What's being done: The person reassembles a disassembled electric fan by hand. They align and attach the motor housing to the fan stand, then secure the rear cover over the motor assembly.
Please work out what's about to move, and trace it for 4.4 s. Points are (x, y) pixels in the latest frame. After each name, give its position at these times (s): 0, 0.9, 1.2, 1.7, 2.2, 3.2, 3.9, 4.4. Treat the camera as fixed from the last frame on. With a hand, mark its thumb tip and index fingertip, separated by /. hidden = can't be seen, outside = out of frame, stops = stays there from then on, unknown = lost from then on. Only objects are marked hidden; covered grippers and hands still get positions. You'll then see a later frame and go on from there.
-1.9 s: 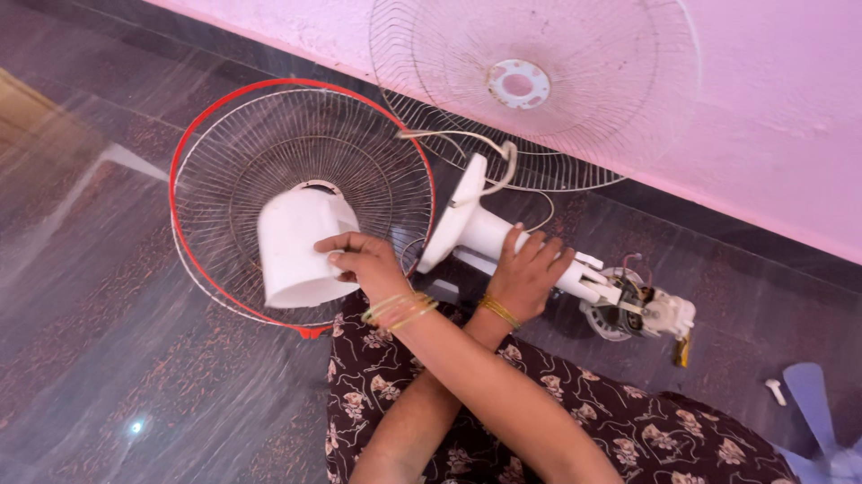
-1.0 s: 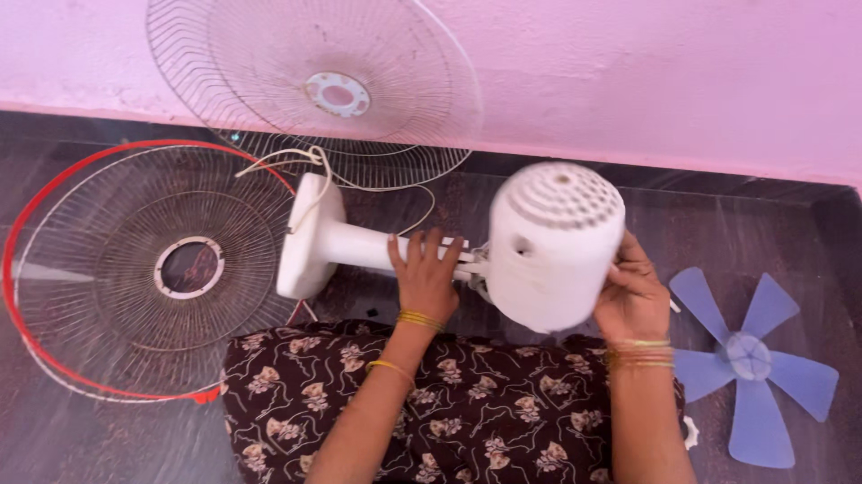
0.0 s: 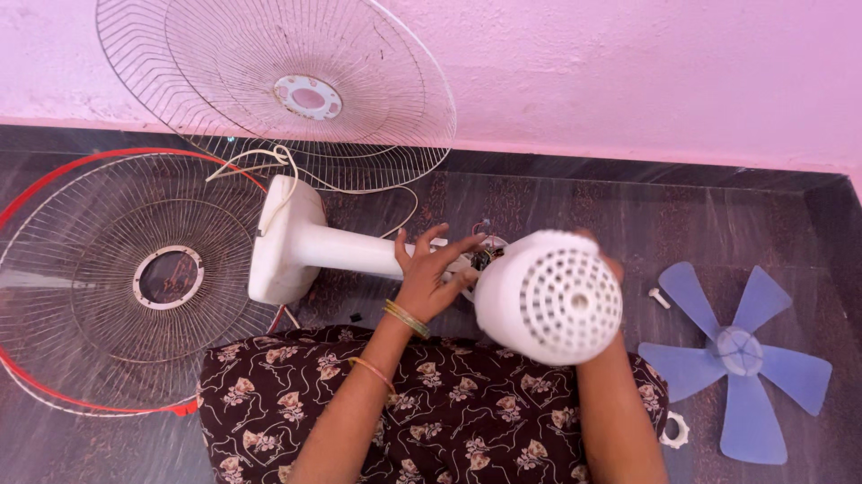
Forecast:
white perforated motor cover: (548, 297) (492, 244) (494, 244) (589, 247) (576, 259) (560, 231) (535, 248) (513, 268)
left hand: (480, 275)/(481, 240) (428, 220)/(438, 224) (430, 226)/(440, 225) (453, 239)/(452, 223) (461, 257)/(471, 224) (472, 253)/(492, 226) (472, 257)/(489, 229) (463, 243)/(471, 222)
right hand: (577, 249)/(569, 234) (542, 258)/(556, 196) (487, 284)/(576, 209) (605, 289)/(655, 209) (594, 278)/(603, 208) (580, 228)/(563, 175) (541, 247)/(528, 197) (527, 295)/(515, 230)

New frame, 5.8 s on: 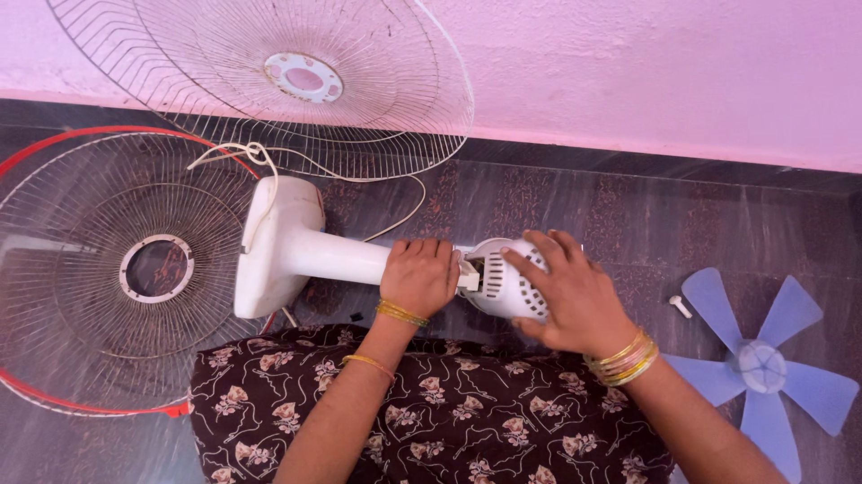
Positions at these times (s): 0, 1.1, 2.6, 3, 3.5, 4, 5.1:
white perforated motor cover: (512, 280) (503, 279) (493, 295) (495, 265) (492, 257) (496, 258) (489, 265)
white fan stand with motor: (356, 261) (355, 255) (329, 264) (331, 227) (337, 223) (344, 235) (333, 245)
left hand: (457, 255)/(443, 259) (455, 245)/(441, 254) (407, 296)/(426, 263) (417, 273)/(429, 234) (444, 286)/(454, 215) (491, 299)/(461, 216) (460, 313)/(464, 229)
right hand: (518, 320)/(505, 249) (507, 322)/(497, 252) (539, 296)/(529, 274) (558, 254)/(528, 257) (546, 260)/(528, 247) (517, 296)/(525, 246) (525, 259)/(508, 254)

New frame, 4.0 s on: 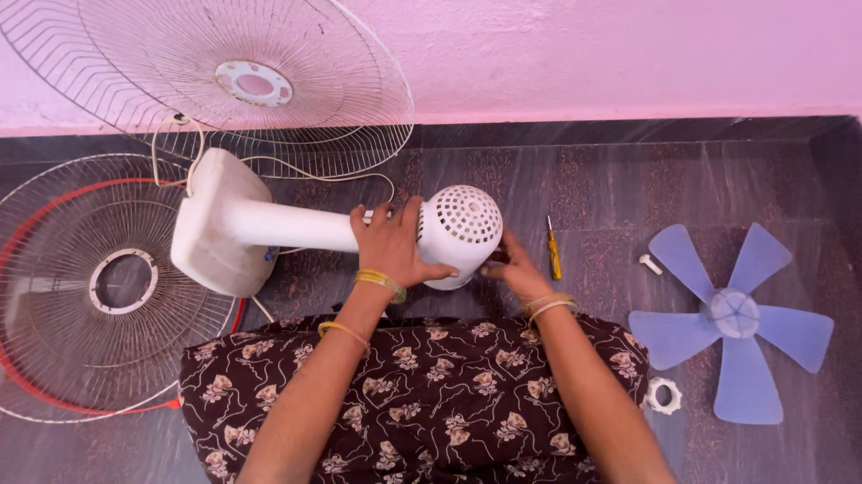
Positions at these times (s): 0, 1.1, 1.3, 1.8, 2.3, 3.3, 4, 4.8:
white perforated motor cover: (458, 237) (454, 244) (458, 253) (452, 293) (450, 300) (457, 249) (460, 229) (459, 228)
white fan stand with motor: (304, 229) (296, 239) (297, 243) (290, 282) (295, 280) (301, 222) (303, 207) (298, 210)
left hand: (453, 274)/(415, 198) (427, 291)/(418, 210) (421, 291)/(421, 222) (405, 295)/(416, 283) (403, 299)/(415, 281) (416, 273)/(419, 210) (446, 278)/(417, 182) (461, 270)/(448, 192)
right hand: (485, 272)/(489, 224) (491, 236)/(476, 235) (491, 238)/(468, 242) (480, 259)/(470, 250) (472, 261)/(469, 260) (496, 237)/(474, 239) (475, 271)/(472, 241) (467, 272)/(473, 246)

